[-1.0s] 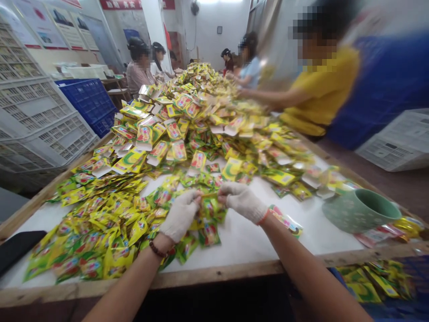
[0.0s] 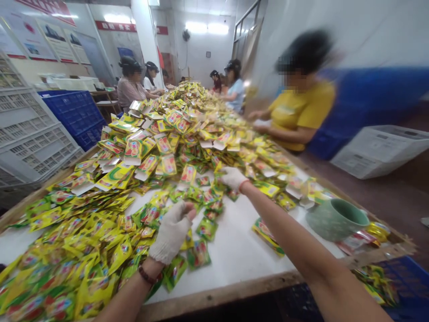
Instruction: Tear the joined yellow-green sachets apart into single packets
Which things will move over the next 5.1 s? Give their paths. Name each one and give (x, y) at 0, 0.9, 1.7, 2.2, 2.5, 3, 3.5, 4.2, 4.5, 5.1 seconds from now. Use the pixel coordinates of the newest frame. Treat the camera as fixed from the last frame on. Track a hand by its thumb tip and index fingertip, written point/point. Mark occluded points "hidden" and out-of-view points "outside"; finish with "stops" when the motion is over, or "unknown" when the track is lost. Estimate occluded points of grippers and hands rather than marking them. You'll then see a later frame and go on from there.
small yellow-green printed box: hidden hidden (193, 210) (198, 208) (196, 211) (199, 213) (200, 211) (201, 214) (212, 256) (214, 262)
bunch of yellow-green sachets: (219, 179) (243, 176) (213, 200) (212, 202) (210, 205) (211, 207) (211, 207) hidden hidden hidden
left hand: (197, 209)/(195, 207) (215, 182)/(219, 186) (195, 214)/(194, 200) (197, 218)/(199, 200) (195, 218)/(197, 201) (197, 221)/(200, 202) (195, 222)/(200, 202) (202, 221)/(204, 206) (207, 246)/(201, 233) (208, 248)/(208, 242)
right hand: (218, 178)/(218, 172) (239, 174)/(242, 170) (211, 200)/(211, 194) (216, 203)/(216, 198) (214, 202)/(219, 204) (210, 207)/(216, 197) (213, 205)/(218, 203) (202, 223)/(201, 212) (222, 233)/(221, 227) (215, 245)/(213, 242)

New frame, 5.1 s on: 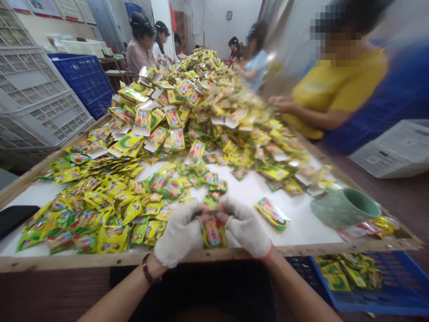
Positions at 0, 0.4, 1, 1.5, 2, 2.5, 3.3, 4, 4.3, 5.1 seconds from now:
small yellow-green printed box: (213, 230) (215, 231) (245, 214) (265, 186) stops
small yellow-green printed box: (196, 149) (196, 149) (196, 149) (196, 149) (196, 149) (196, 149) (200, 145) (190, 169) (199, 191) (204, 193)
bunch of yellow-green sachets: hidden hidden (213, 230) (210, 231) (210, 211) (212, 206) (221, 169) (223, 166) (216, 178) (215, 193)
left hand: (210, 215)/(211, 210) (210, 212)/(212, 214) (195, 202)/(198, 204) (189, 205)/(187, 205) (208, 207)/(204, 212) (210, 208)/(202, 212) (200, 160)/(206, 159) (185, 170)/(187, 158) (194, 194)/(194, 185) (198, 194)/(198, 184)
right hand: (217, 213)/(215, 211) (218, 210)/(217, 217) (249, 196)/(242, 198) (217, 225)/(211, 222) (214, 208)/(209, 207) (215, 205)/(213, 201) (221, 171)/(215, 167) (218, 164)/(218, 164) (212, 177)/(212, 175) (211, 186)/(209, 184)

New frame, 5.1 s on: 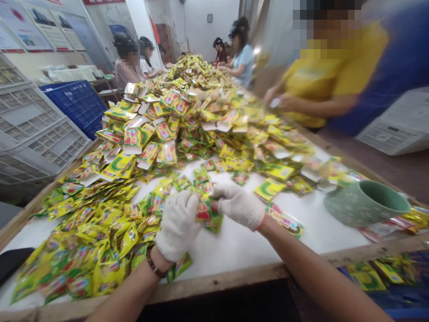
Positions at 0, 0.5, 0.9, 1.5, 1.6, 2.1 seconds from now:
small yellow-green printed box: (204, 209) (202, 212) (208, 245) (210, 264) (210, 264) (208, 260)
left hand: (198, 211)/(195, 200) (204, 214)/(200, 204) (207, 231)/(197, 217) (203, 236)/(204, 238) (204, 236)/(204, 239) (201, 252)/(209, 242)
right hand: (208, 203)/(207, 200) (204, 215)/(200, 215) (219, 222)/(217, 216) (213, 235)/(215, 238) (212, 235)/(214, 237) (217, 247)/(209, 243)

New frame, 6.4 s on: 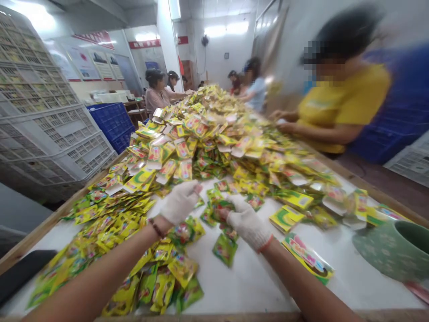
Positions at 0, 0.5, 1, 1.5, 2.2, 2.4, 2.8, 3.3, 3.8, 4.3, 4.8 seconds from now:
small yellow-green printed box: (184, 170) (199, 181) (207, 233) (206, 226) (222, 267) (226, 279) (228, 282) (230, 282) (278, 256) (286, 245) (286, 245)
bunch of yellow-green sachets: (220, 209) (225, 202) (221, 225) (216, 220) hidden hidden hidden hidden hidden hidden hidden
bunch of yellow-green sachets: hidden hidden hidden hidden hidden hidden hidden hidden (224, 251) (225, 252) (213, 249)
left hand: (202, 186)/(198, 194) (197, 193)/(194, 183) (204, 235)/(206, 220) (201, 230)/(204, 211) (213, 256)/(210, 243) (219, 265)/(220, 261) (224, 265)/(222, 258) (219, 273)/(225, 272) (186, 255)/(186, 260) (182, 263)/(186, 264) (203, 246)/(197, 236)
right hand: (215, 212)/(215, 205) (221, 205)/(220, 198) (220, 225)/(214, 221) (218, 218)/(223, 223) (231, 249)/(230, 240) (229, 261)/(226, 259) (232, 261)/(231, 262) (236, 266)/(232, 269) (271, 235)/(271, 243) (227, 248)/(222, 244) (215, 249)/(216, 243)

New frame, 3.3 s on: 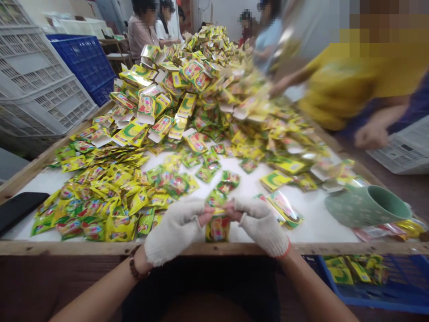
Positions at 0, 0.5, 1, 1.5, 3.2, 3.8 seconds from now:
small yellow-green printed box: (217, 224) (261, 207) (269, 199) stops
small yellow-green printed box: (196, 141) (196, 141) (196, 141) (196, 141) hidden (202, 194)
bunch of yellow-green sachets: hidden (216, 200) (215, 203) (206, 198) (227, 164) (215, 186)
left hand: (211, 214)/(215, 214) (180, 201)/(180, 206) (175, 209)/(179, 210) (196, 194)/(190, 187) unknown
right hand: (226, 210)/(222, 213) (262, 187)/(260, 194) (217, 200)/(213, 197) (207, 197)/(208, 193) (228, 166)/(225, 159) (215, 185)/(211, 183)

